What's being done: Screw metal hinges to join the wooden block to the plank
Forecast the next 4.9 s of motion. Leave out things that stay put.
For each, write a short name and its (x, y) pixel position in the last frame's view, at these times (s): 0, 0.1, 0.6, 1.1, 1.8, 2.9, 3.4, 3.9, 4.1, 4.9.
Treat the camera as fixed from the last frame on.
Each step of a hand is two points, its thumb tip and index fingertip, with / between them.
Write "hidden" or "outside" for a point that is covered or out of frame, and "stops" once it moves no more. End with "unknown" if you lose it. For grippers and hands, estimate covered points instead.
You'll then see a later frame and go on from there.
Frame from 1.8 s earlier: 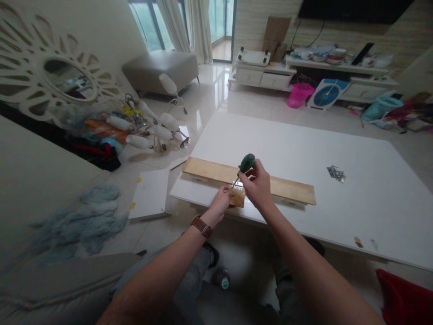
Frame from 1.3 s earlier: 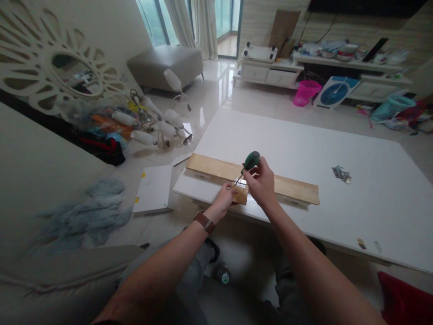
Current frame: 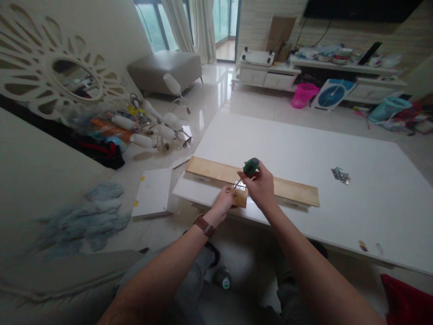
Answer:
right hand: (239, 172)/(244, 168) (239, 172)/(244, 167) (240, 171)/(251, 167) (242, 168)/(252, 165) (243, 169)/(254, 161) (242, 169)/(249, 158) (243, 173)/(243, 162) (241, 170)/(249, 164) stops

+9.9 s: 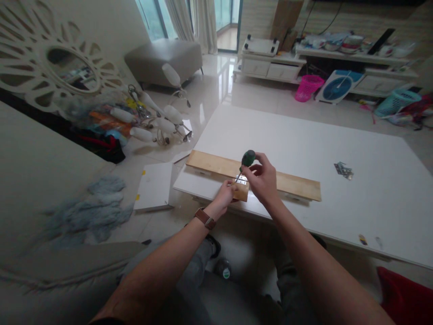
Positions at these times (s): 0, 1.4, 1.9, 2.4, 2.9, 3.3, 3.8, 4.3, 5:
right hand: (241, 166)/(246, 158) (240, 167)/(247, 161) (244, 167)/(247, 155) (242, 165)/(254, 159) (240, 165)/(256, 162) (244, 164)/(248, 157) (244, 163)/(250, 158) (247, 165)/(248, 153) (241, 164)/(251, 163)

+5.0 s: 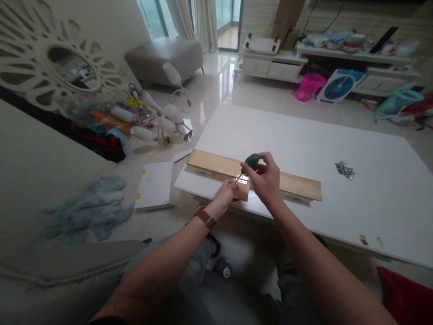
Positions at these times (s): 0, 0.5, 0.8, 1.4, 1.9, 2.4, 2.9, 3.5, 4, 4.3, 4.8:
green-handled screwdriver: (250, 163) (249, 162) (251, 164) (250, 163) (249, 162) (248, 162) (249, 162) (258, 161) (279, 172) (284, 187) (293, 190)
left hand: (238, 187)/(236, 183) (238, 187)/(236, 183) (240, 191)/(237, 183) (239, 191)/(236, 183) (239, 191)/(236, 184) (238, 191)/(236, 184) (238, 192)/(236, 184) (237, 189)/(236, 183) (237, 187)/(239, 182) (237, 186)/(238, 182) (272, 200)/(275, 190)
right hand: (242, 164)/(252, 162) (246, 164)/(248, 152) (241, 164)/(253, 161) (242, 163)/(254, 160) (245, 162)/(251, 157) (247, 162)/(248, 153) (245, 164)/(249, 154) (252, 159)/(261, 156) (270, 171)/(280, 168) (275, 187)/(284, 184) (288, 185)/(296, 185)

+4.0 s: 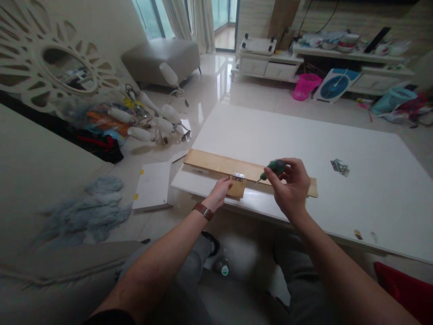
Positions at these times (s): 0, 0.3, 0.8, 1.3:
green-handled screwdriver: (273, 169) (278, 184) (287, 186) (272, 189)
left hand: (234, 185)/(236, 180) (234, 185)/(235, 180) (268, 197)/(271, 187) (273, 205)/(276, 199)
right hand: (264, 168)/(275, 165) (269, 183)/(278, 181) (281, 180)/(290, 181) (265, 185)/(267, 189)

